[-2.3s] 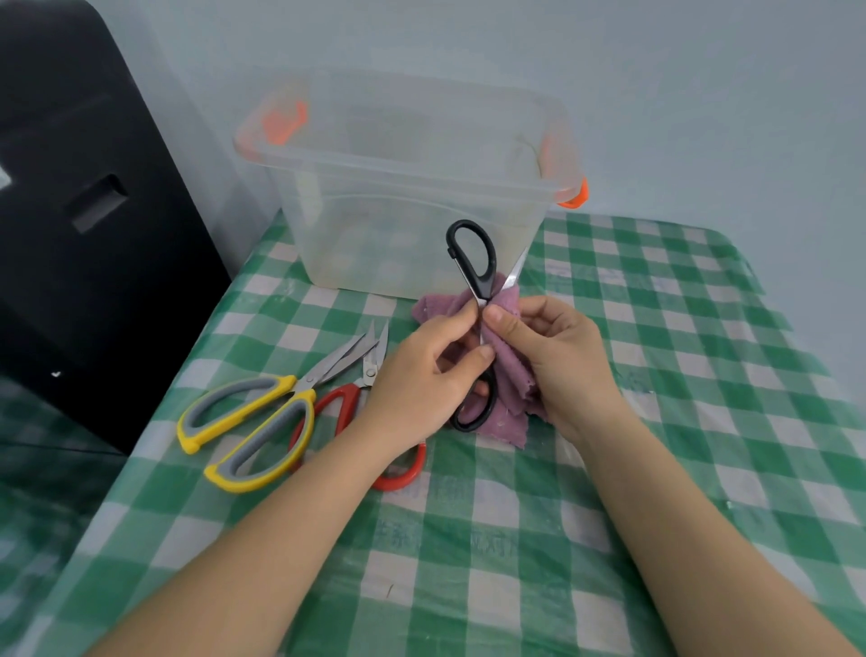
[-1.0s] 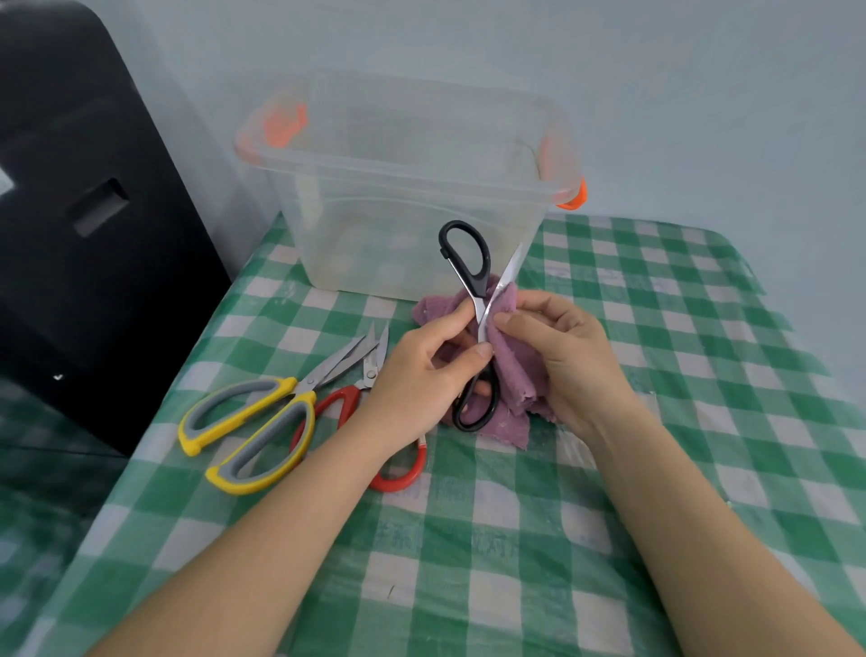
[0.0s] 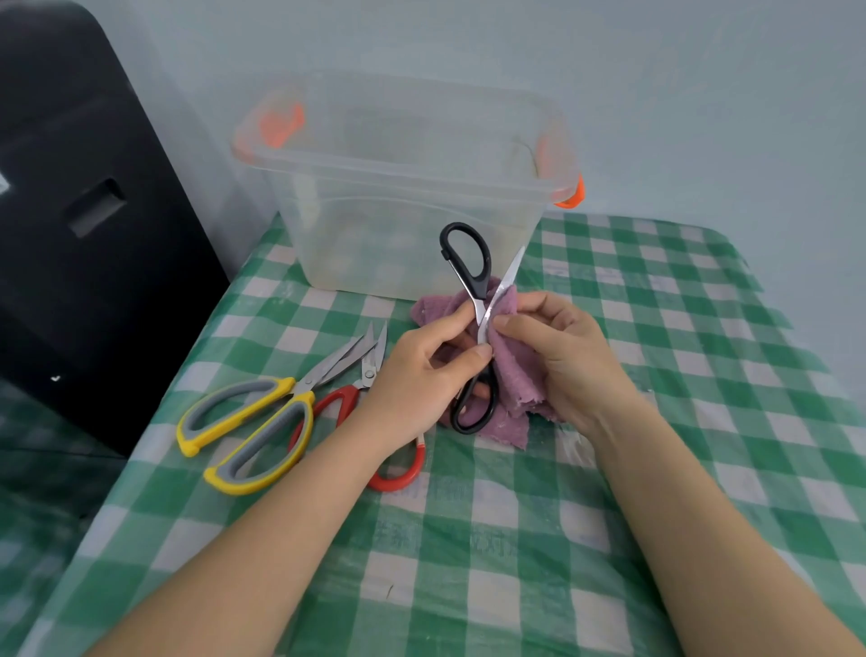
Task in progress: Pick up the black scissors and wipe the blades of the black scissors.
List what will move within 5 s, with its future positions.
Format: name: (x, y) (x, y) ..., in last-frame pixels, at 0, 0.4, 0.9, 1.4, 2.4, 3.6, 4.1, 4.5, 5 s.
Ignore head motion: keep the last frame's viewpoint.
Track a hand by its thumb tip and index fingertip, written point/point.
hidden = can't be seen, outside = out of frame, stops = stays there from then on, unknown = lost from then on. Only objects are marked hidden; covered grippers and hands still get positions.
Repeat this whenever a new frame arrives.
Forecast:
left hand: (486, 345)/(497, 298) (486, 346)/(483, 297) (486, 344)/(482, 296) (487, 346)/(495, 296) (482, 348)/(490, 305) (483, 350)/(479, 298) (481, 346)/(478, 292) stops
right hand: (487, 322)/(497, 309) (481, 322)/(495, 312) (485, 324)/(493, 311) (488, 327)/(489, 305) (492, 331)/(490, 305) (484, 331)/(488, 309) (499, 325)/(486, 300) (502, 321)/(487, 302) (504, 318)/(485, 302)

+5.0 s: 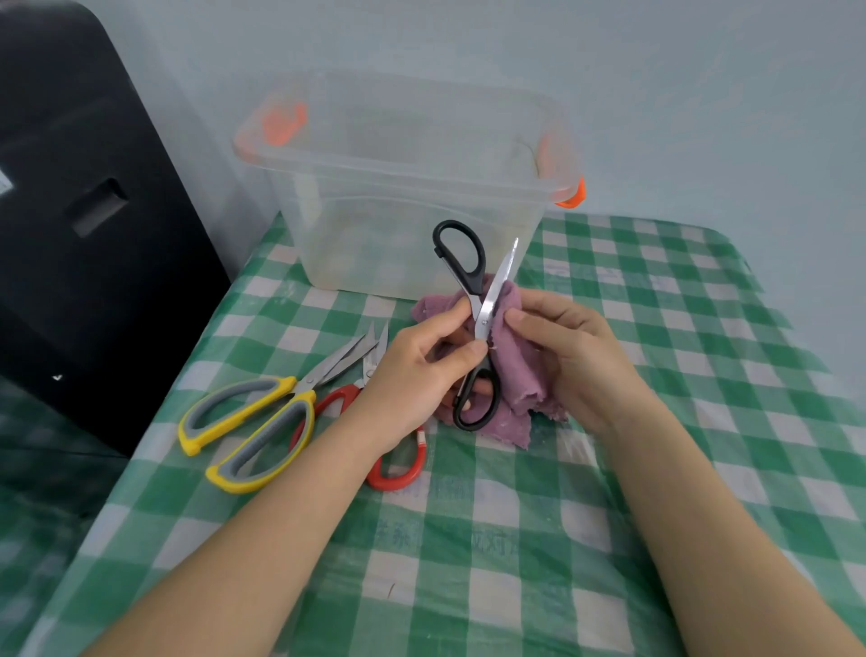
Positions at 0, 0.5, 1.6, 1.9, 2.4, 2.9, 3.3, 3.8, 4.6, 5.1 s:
left hand: (481, 343)/(486, 290) (484, 351)/(491, 305) (484, 347)/(492, 298) (487, 350)/(486, 297) (495, 347)/(491, 302) (491, 348)/(494, 309) (480, 353)/(488, 307) (497, 343)/(493, 303) (486, 351)/(488, 306) (483, 346)/(485, 304)
right hand: (506, 317)/(487, 302) (500, 301)/(497, 313) (505, 298)/(513, 303) (499, 306)/(519, 302) (497, 310)/(502, 305) (488, 313)/(499, 307) (502, 314)/(491, 304) (496, 308)/(502, 305) (499, 309)/(500, 309) (494, 322)/(498, 306)

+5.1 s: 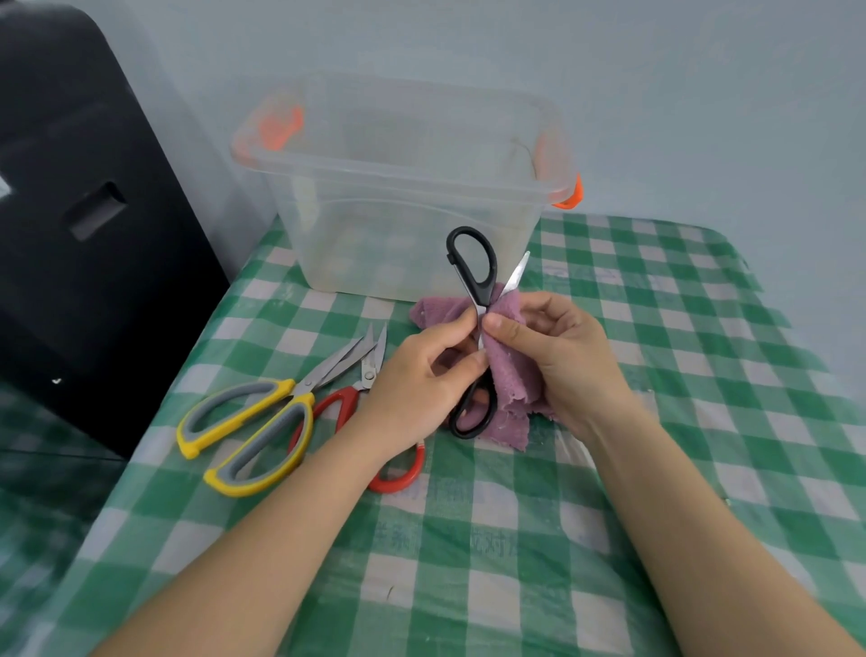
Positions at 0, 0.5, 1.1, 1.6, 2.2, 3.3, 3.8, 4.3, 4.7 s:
black-handled scissors: (480, 333) (480, 333) (481, 328) (484, 332) (487, 333) (469, 352) (474, 359) (480, 348) (474, 340)
left hand: (482, 347)/(483, 305) (481, 350)/(480, 300) (477, 350)/(476, 301) (492, 345)/(495, 308) (499, 347)/(503, 308) (465, 309)/(464, 311) (473, 317)/(480, 312) (487, 339)/(491, 303) (473, 332)/(474, 269)
right hand: (492, 323)/(496, 307) (488, 329)/(489, 304) (517, 305)/(507, 296) (501, 310)/(513, 300) (508, 307)/(517, 301) (486, 322)/(495, 313) (489, 322)/(495, 293) (513, 300)/(506, 309) (501, 304)/(486, 299)

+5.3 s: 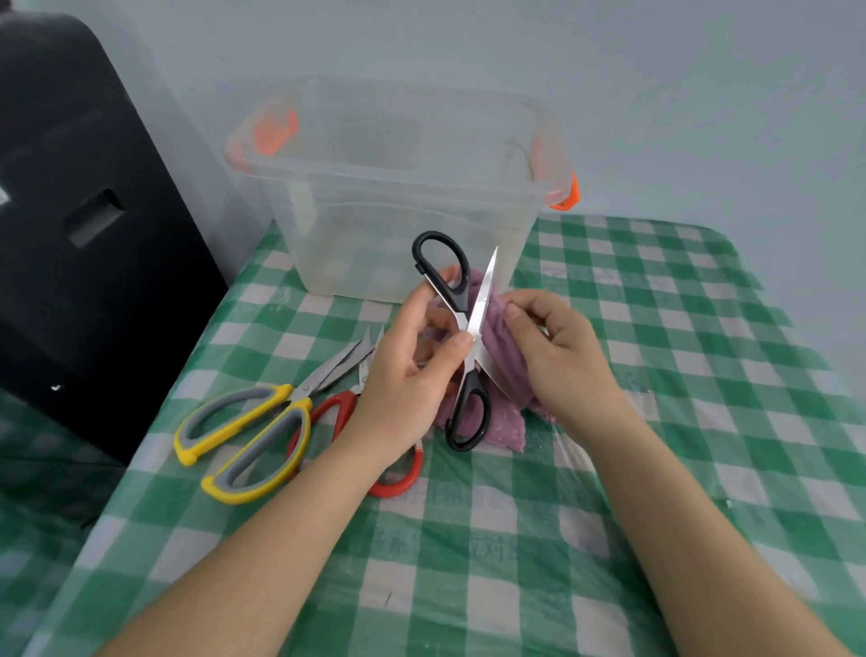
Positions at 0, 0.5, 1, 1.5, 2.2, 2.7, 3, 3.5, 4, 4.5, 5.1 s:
black-handled scissors: (471, 339) (472, 344) (478, 352) (478, 353) (478, 353) (478, 354) (476, 350) (476, 349) (475, 348) (475, 354) (481, 363)
left hand: (470, 332)/(464, 271) (469, 335)/(471, 282) (481, 344)/(482, 286) (480, 345)/(483, 289) (477, 345)/(481, 290) (484, 345)/(490, 287) (478, 342)/(483, 285) (478, 340)/(485, 286) (472, 340)/(475, 284) (474, 346)/(467, 308) (487, 352)/(472, 319)
right hand: (508, 303)/(486, 306) (500, 304)/(494, 298) (483, 311)/(498, 297) (490, 320)/(493, 286) (485, 316)/(504, 272) (490, 323)/(498, 276) (494, 319)/(509, 265) (493, 313)/(511, 270) (488, 312)/(507, 272) (484, 314)/(505, 281) (489, 315)/(515, 270)

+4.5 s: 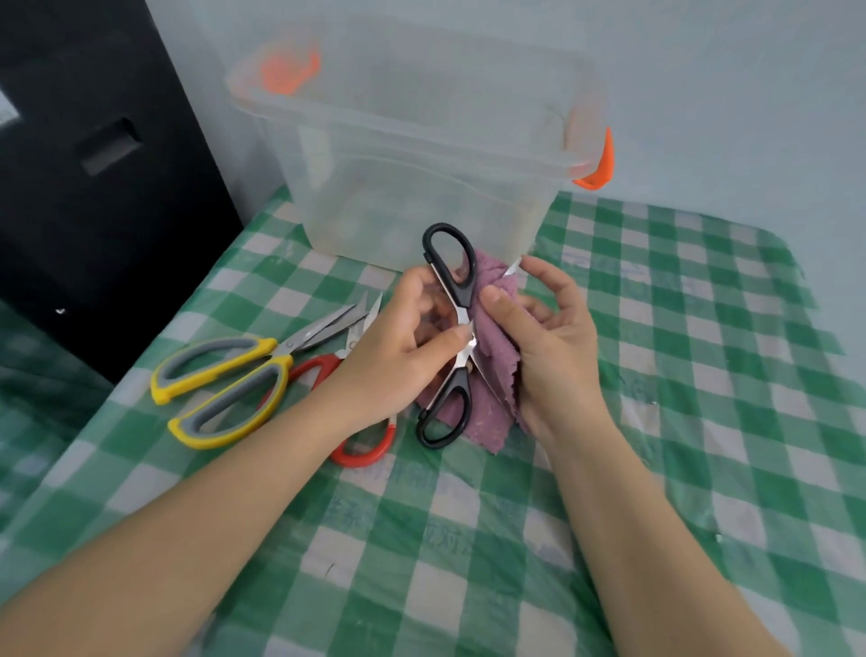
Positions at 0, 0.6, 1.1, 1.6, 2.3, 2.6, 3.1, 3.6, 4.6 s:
right hand: (484, 296)/(514, 262) (486, 298)/(527, 252) (485, 297)/(531, 238) (508, 292)/(509, 288) (513, 294)/(517, 280) (497, 305)/(512, 269) (500, 297)/(524, 268) (499, 296)/(523, 243) (504, 291)/(539, 233)

